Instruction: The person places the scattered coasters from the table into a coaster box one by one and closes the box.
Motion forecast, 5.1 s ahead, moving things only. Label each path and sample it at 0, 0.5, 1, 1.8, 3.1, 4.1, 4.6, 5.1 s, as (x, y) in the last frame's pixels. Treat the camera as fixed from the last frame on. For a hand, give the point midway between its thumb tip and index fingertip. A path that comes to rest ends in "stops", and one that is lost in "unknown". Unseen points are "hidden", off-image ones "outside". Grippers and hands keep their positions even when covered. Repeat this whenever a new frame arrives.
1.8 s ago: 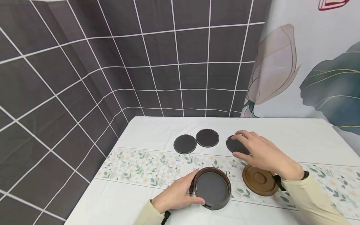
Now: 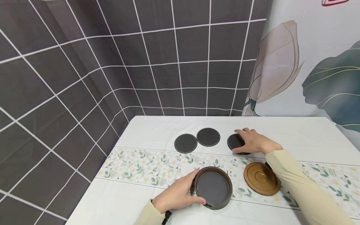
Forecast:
round dark coaster: (240, 144) (240, 143) (240, 143) (241, 138) (237, 136) (232, 142) (229, 145) (225, 149)
round brown coaster box: (214, 188) (213, 188) (214, 188) (211, 182) stops
left hand: (208, 186) (205, 185) (207, 187) (205, 184) (203, 180) unknown
right hand: (236, 141) (239, 145) (241, 146) (244, 139) (239, 139) (234, 145) (231, 147) (227, 152)

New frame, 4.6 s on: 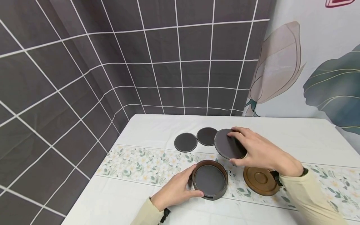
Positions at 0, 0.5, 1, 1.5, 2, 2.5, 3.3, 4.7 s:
round dark coaster: (230, 144) (226, 149) (220, 156) (214, 166) (209, 175) (209, 177) stops
right hand: (232, 147) (228, 152) (222, 160) (216, 170) (212, 179) (211, 183) stops

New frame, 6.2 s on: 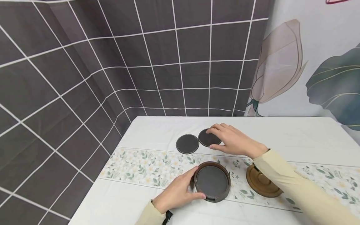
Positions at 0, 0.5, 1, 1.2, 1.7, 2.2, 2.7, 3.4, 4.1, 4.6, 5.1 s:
round dark coaster: (210, 137) (210, 137) (210, 137) (210, 137) (210, 137) (211, 138) (214, 137) (212, 137) (209, 142) (209, 146) (213, 150)
right hand: (211, 141) (208, 138) (210, 141) (210, 141) (210, 140) (211, 140) (215, 139) (214, 140) (211, 145) (212, 149) (216, 153)

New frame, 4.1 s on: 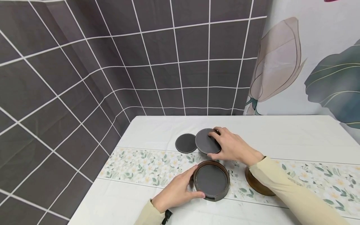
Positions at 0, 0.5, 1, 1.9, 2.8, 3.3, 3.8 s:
round dark coaster: (209, 141) (209, 145) (213, 149) (214, 157) (212, 166) (211, 171) (211, 173)
right hand: (211, 145) (211, 149) (216, 153) (217, 162) (214, 171) (213, 175) (212, 177)

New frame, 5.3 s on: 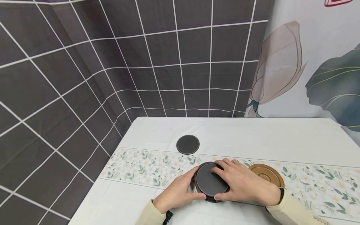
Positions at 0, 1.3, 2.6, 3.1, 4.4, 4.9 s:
right hand: (214, 184) (215, 186) (209, 160) (201, 151) (189, 146) (187, 147)

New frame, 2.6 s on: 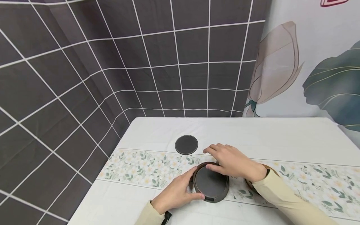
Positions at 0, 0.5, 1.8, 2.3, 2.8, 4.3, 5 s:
round dark coaster: (186, 144) (186, 144) (185, 144) (186, 145) (187, 145) (195, 142) (199, 145)
right hand: (207, 160) (199, 151) (187, 147) (185, 147) (187, 147) (196, 144) (200, 149)

